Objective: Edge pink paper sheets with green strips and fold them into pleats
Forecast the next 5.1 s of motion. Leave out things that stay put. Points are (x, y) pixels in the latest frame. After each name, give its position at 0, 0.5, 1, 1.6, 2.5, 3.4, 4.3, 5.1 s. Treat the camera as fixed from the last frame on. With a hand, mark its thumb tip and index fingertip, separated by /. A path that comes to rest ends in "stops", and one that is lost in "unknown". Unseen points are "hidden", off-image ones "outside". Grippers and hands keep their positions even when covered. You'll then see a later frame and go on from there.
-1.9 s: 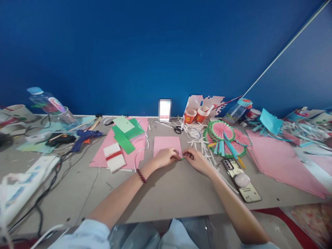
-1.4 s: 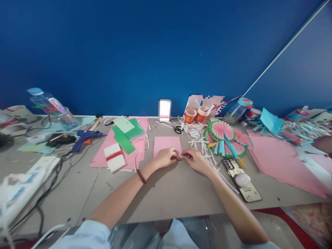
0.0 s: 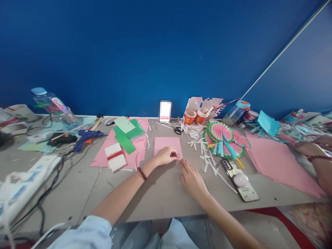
left hand: (178, 159)/(178, 160) (177, 158)/(178, 160) (175, 159)/(174, 159) (174, 159)/(174, 159) (173, 159)/(174, 159) (164, 157)/(167, 158) (165, 158)/(164, 159) (158, 158)/(159, 160)
right hand: (185, 175)/(177, 162) (183, 174)/(176, 162) (183, 174)/(177, 162) (183, 175)/(176, 162) (183, 173)/(177, 162) (182, 173)/(176, 161) (175, 172)/(172, 161) (173, 171)/(169, 160)

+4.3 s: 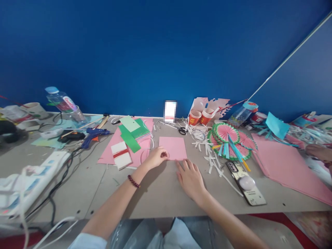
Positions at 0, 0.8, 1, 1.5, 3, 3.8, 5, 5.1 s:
left hand: (169, 158)/(168, 159) (163, 157)/(164, 159) (163, 157)/(163, 158) (162, 158)/(162, 158) (165, 174)/(170, 163) (166, 173)/(170, 162) (166, 170)/(170, 160) (166, 168)/(170, 161)
right hand: (179, 172)/(176, 161) (177, 171)/(173, 160) (177, 170)/(173, 160) (177, 171)/(173, 160) (176, 170)/(170, 161) (177, 172)/(172, 161) (188, 168)/(183, 159) (190, 163)/(186, 157)

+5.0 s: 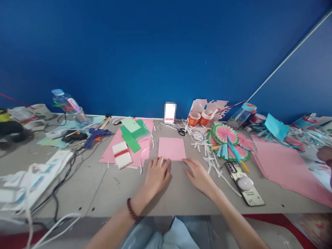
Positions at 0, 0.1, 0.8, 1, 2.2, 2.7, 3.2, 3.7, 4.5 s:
pink paper sheet with green edge strips: (172, 149) (173, 149) (177, 146) (171, 155) (178, 160) (179, 162) (179, 166) (178, 166) (177, 161)
left hand: (166, 170)/(170, 160) (166, 168)/(170, 161) (180, 149)/(179, 153) (178, 145)/(176, 147) (172, 146)/(171, 146) (173, 146)/(171, 147) (173, 145)/(171, 147) (173, 146)/(171, 147) (172, 145)/(171, 144)
right hand: (187, 168)/(182, 160) (189, 163)/(186, 158) (186, 143)/(183, 144) (182, 140)/(181, 140) (174, 141)/(172, 143) (174, 143)/(174, 145) (173, 141)/(174, 145) (174, 143)/(174, 145) (175, 141)/(172, 136)

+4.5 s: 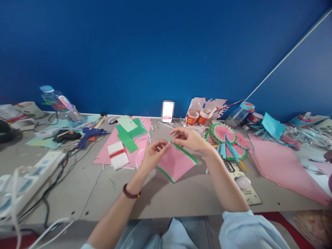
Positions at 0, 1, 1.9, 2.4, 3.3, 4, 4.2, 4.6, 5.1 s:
pink paper sheet with green edge strips: (175, 161) (182, 154) (169, 160) (174, 155) (169, 137) (168, 142) (169, 142) (169, 143) (168, 157)
left hand: (170, 145)/(169, 144) (170, 147)/(171, 146) (169, 148)/(172, 146) (171, 144)/(170, 145) (174, 137)/(174, 140) stops
right hand: (172, 141)/(169, 136) (184, 131)/(184, 133) (176, 141)/(173, 136) (177, 140)/(172, 133) (176, 136)/(173, 129) (178, 132)/(175, 126) stops

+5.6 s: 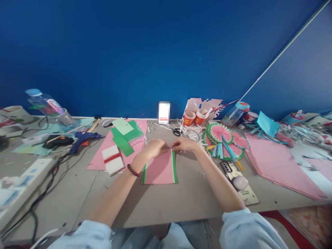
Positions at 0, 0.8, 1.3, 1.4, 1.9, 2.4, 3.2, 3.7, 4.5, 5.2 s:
pink paper sheet with green edge strips: (160, 167) (159, 169) (157, 170) (160, 166) (161, 151) (164, 148) (162, 150) stops
left hand: (168, 150)/(167, 149) (172, 151)/(168, 151) (169, 156)/(165, 156) (167, 152)/(167, 148) (176, 156)/(174, 149) unknown
right hand: (173, 151)/(170, 151) (168, 151)/(172, 153) (169, 152)/(172, 154) (170, 151)/(174, 153) (178, 148)/(176, 146) (186, 156)/(176, 154) (183, 164)/(173, 164) (183, 164)/(173, 164) (183, 169)/(174, 168) (183, 168)/(175, 164)

